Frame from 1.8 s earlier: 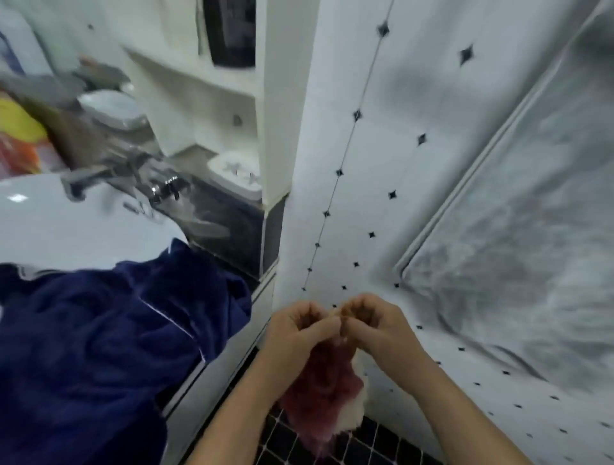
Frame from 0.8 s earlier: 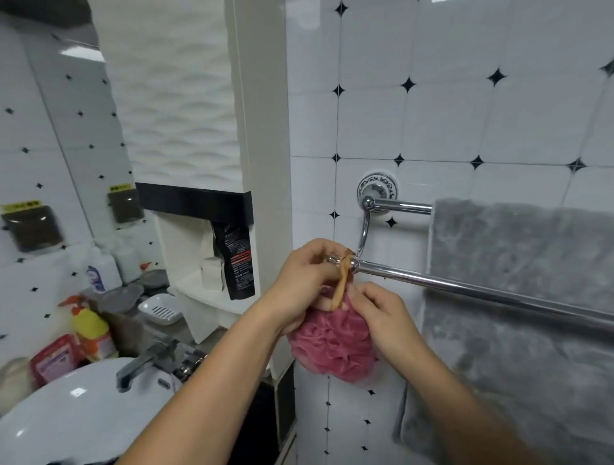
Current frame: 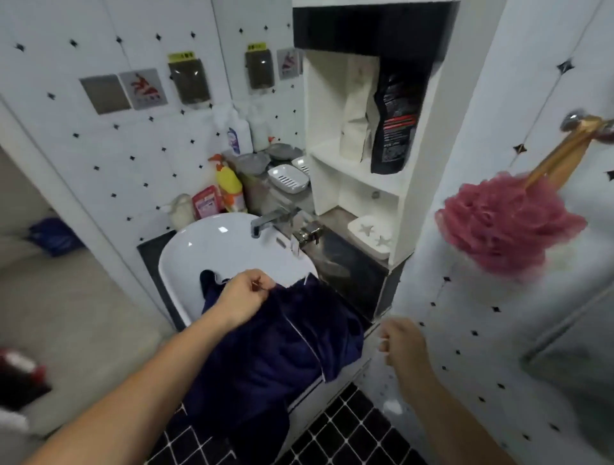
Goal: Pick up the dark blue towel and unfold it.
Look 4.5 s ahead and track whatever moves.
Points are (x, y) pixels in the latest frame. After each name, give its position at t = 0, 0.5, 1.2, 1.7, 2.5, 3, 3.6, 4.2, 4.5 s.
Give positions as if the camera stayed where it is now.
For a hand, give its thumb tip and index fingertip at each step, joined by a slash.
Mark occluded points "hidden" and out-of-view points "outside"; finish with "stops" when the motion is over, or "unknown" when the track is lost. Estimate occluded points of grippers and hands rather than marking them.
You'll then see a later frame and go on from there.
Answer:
dark blue towel: (273, 355) (251, 340) outside hidden hidden outside hidden outside hidden
left hand: (263, 296)/(274, 292) (241, 337)/(251, 311) (533, 376)/(564, 378) unknown
right hand: (385, 324)/(384, 332) (322, 339)/(327, 327) (512, 421)/(511, 417) unknown

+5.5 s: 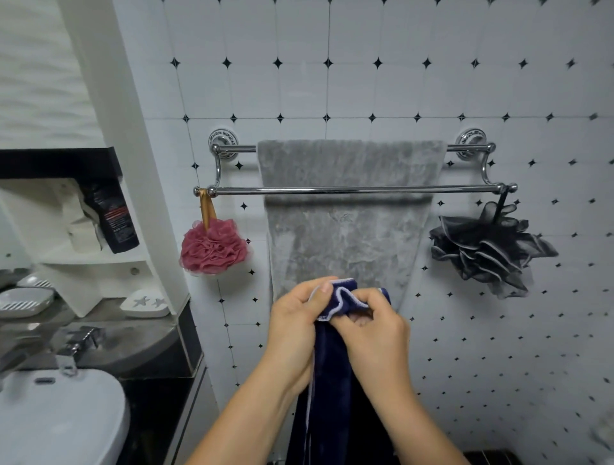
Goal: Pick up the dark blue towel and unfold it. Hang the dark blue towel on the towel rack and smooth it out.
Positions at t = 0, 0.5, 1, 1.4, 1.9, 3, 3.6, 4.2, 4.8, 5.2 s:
dark blue towel: (332, 383) (331, 381) (325, 358) (315, 356) (319, 390) (309, 351) (319, 338) (335, 358) (340, 280) (351, 247)
left hand: (329, 287)/(344, 285) (332, 301)/(326, 286) (290, 261)/(298, 260) (248, 279)/(252, 271) (219, 294)/(223, 279) (219, 259)/(221, 258) (227, 261)/(227, 258) (242, 309)/(243, 297) (266, 221)/(268, 223) (275, 201)/(279, 182)
right hand: (326, 309)/(342, 309) (312, 302)/(341, 302) (352, 369)/(379, 345) (403, 321)/(431, 319) (377, 342)/(377, 327) (397, 284)/(385, 281) (403, 251)/(394, 244) (416, 270)/(406, 255) (412, 213)/(418, 213) (437, 186)/(428, 179)

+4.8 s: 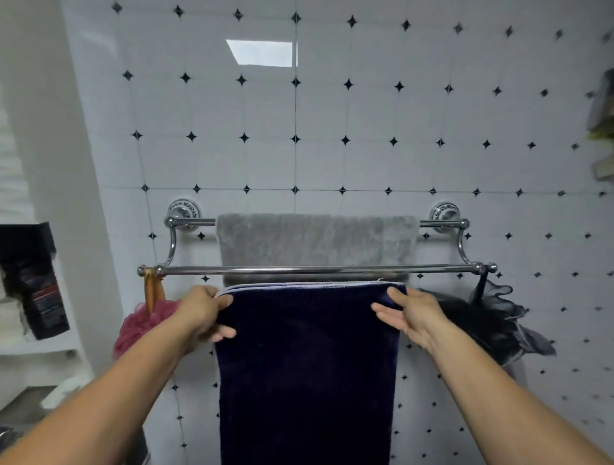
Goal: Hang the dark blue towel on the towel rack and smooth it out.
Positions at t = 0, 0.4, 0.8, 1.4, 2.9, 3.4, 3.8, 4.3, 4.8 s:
dark blue towel: (307, 374) (318, 336) (314, 338) (317, 339) (316, 370) (309, 362) (315, 369) (315, 377) (311, 366)
left hand: (224, 300)/(226, 302) (233, 280)/(240, 258) (247, 263)/(228, 266) (246, 255)/(244, 274) outside (230, 271)/(213, 267) (227, 299)/(213, 299) (236, 267)/(230, 280) (216, 258)/(209, 274)
right hand: (387, 292)/(396, 289) (412, 265)/(402, 256) (393, 263)/(396, 261) (401, 263)/(397, 277) outside (393, 276)/(393, 280) (402, 310)/(396, 303) (397, 277)/(388, 279) (396, 271)/(390, 272)

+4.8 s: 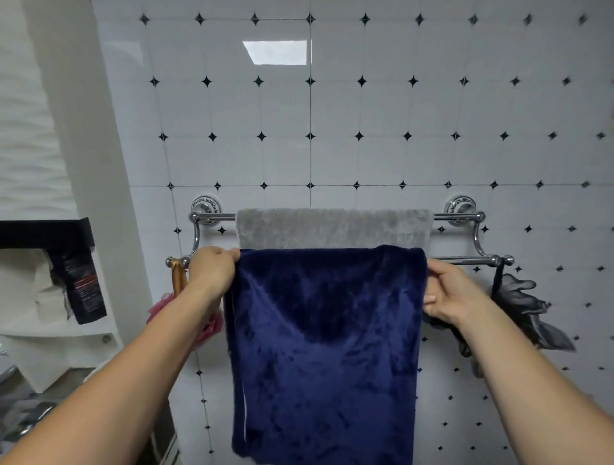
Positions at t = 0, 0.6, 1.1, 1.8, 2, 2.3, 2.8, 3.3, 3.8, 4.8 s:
dark blue towel: (326, 353) (311, 353) (316, 345) (330, 351) (347, 353) (346, 362) (335, 356) (331, 372) (337, 344) (329, 352)
left hand: (236, 251)/(230, 266) (217, 257)/(218, 263) (219, 259)/(219, 264) (226, 244)/(213, 271) (237, 256)/(232, 277) (236, 254)/(232, 278) (265, 337)/(265, 329) (258, 307)/(256, 314) (245, 253)/(237, 262) (244, 311)/(232, 313)
right hand: (409, 263)/(403, 264) (450, 286)/(454, 286) (413, 267)/(425, 266) (411, 259)/(409, 259) (413, 271)/(408, 269) (409, 267)/(407, 271) (388, 339)/(387, 322) (402, 320)/(399, 313) (416, 244)/(427, 258) (411, 318)/(417, 319)

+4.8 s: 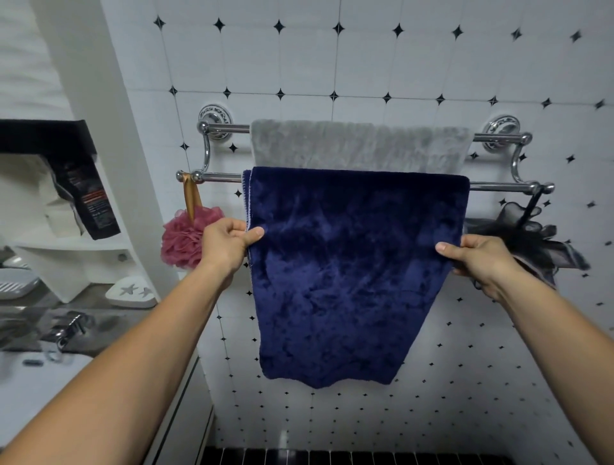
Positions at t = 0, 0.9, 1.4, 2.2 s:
left hand: (261, 231)/(250, 232) (262, 164)/(252, 179) (252, 165)/(242, 179) (259, 198)/(243, 193)
right hand: (433, 245)/(439, 246) (469, 189)/(458, 188) (445, 191)/(449, 185) (451, 202)/(466, 213)

